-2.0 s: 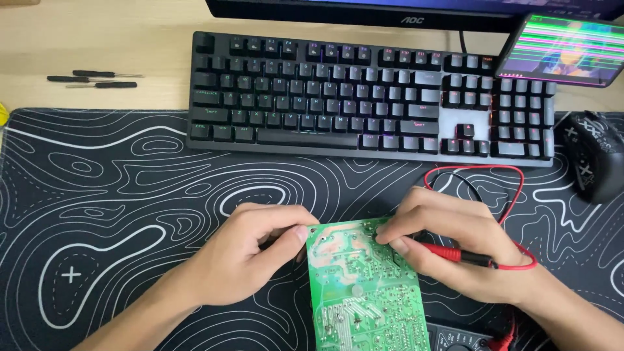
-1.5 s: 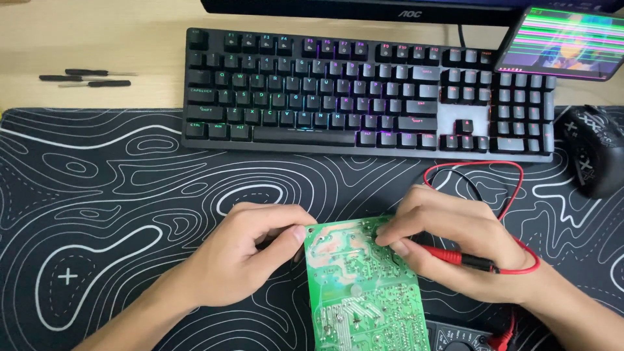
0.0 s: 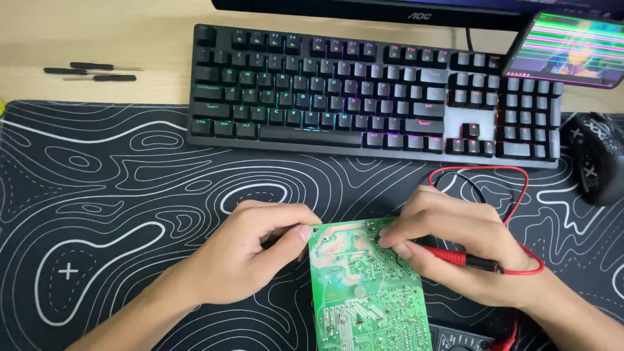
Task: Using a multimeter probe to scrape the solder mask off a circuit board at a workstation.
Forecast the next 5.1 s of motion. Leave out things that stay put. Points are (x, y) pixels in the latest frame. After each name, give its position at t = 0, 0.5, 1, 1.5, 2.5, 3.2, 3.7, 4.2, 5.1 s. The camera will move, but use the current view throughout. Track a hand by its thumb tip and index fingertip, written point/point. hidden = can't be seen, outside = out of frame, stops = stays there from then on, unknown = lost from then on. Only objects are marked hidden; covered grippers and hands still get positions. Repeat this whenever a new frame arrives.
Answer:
red and black multimeter probes: (446, 254) (441, 256) (443, 256) (444, 257) (442, 256) (449, 260) (454, 266) stops
right hand: (398, 249)/(382, 245) (396, 251)/(378, 243) (398, 251)/(380, 243) (398, 253)/(380, 248) (397, 253)/(380, 245) (400, 256)/(384, 252) (406, 261)/(388, 257) stops

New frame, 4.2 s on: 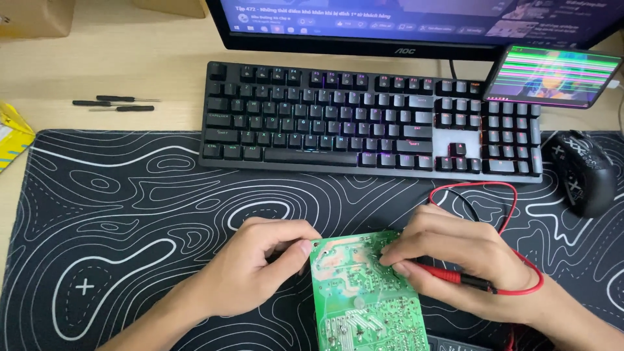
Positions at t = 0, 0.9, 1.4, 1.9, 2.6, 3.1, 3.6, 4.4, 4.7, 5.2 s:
red and black multimeter probes: (441, 273) (441, 275) (446, 272) (447, 270) (445, 264) (440, 261) (431, 266) (436, 266) (433, 265) (431, 265)
right hand: (398, 268)/(382, 265) (397, 272)/(379, 265) (402, 268)/(387, 265) (404, 265)/(388, 264) (406, 255)/(389, 249) (399, 256)/(383, 246) (394, 260)/(376, 248) stops

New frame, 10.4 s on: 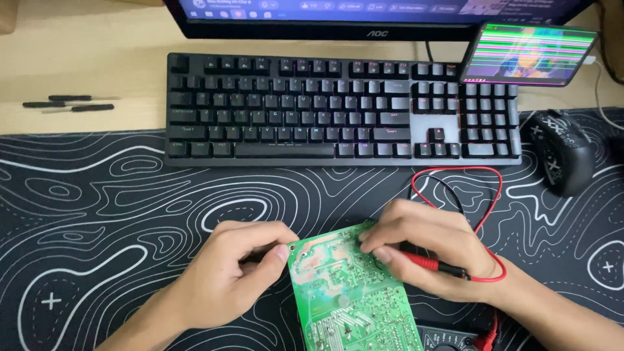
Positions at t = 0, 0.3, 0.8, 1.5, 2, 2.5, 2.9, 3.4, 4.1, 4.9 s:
left hand: (289, 248)/(294, 268) (290, 249)/(293, 272) (290, 249)/(288, 272) (290, 249)/(288, 272) (291, 249)/(285, 273) (290, 246)/(291, 271) (291, 247)/(294, 267) (291, 248)/(294, 268) (292, 246)/(284, 273) (291, 246)/(283, 274)

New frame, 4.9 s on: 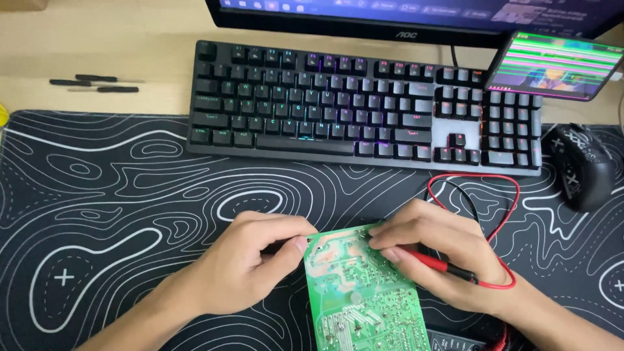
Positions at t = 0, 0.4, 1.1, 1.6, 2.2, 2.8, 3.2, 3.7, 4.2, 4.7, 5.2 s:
green circuit board: (363, 294) (363, 296) (363, 295) (364, 297) (363, 294) (364, 296) (363, 296) (355, 283) (348, 283) stops
red and black multimeter probes: (427, 260) (423, 262) (426, 261) (429, 252) (415, 279) (424, 244) (434, 230) (435, 218) stops
left hand: (308, 240)/(298, 268) (309, 241)/(302, 267) (309, 241)/(296, 267) (307, 242)/(302, 267) (307, 241)/(302, 268) (308, 243)/(309, 265) (309, 244)/(314, 265) (302, 229)/(316, 246) (299, 222)/(311, 241) stops
right hand: (389, 252)/(372, 244) (386, 255)/(369, 246) (389, 252)/(373, 244) (387, 246)/(376, 240) (380, 262)/(372, 249) (386, 247)/(375, 240) (403, 236)/(392, 225) (408, 218)/(395, 216) (407, 220)/(398, 226) (407, 221)/(395, 221) (409, 223)/(397, 219)

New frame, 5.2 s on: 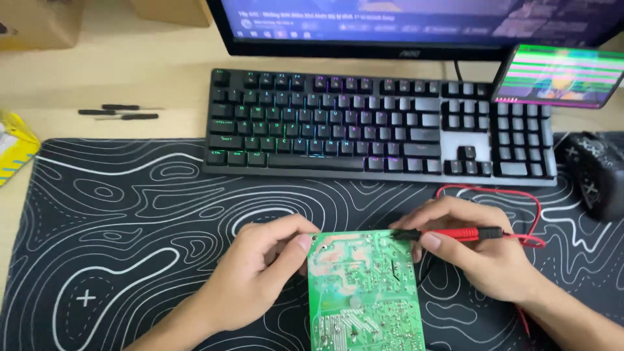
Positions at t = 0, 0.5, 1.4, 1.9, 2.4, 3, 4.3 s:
right hand: (421, 237)/(408, 233) (419, 245)/(404, 243) (418, 241)/(408, 242) (418, 240)/(406, 241) (419, 241)/(407, 240) (418, 242)/(413, 245) (423, 236)/(425, 251)

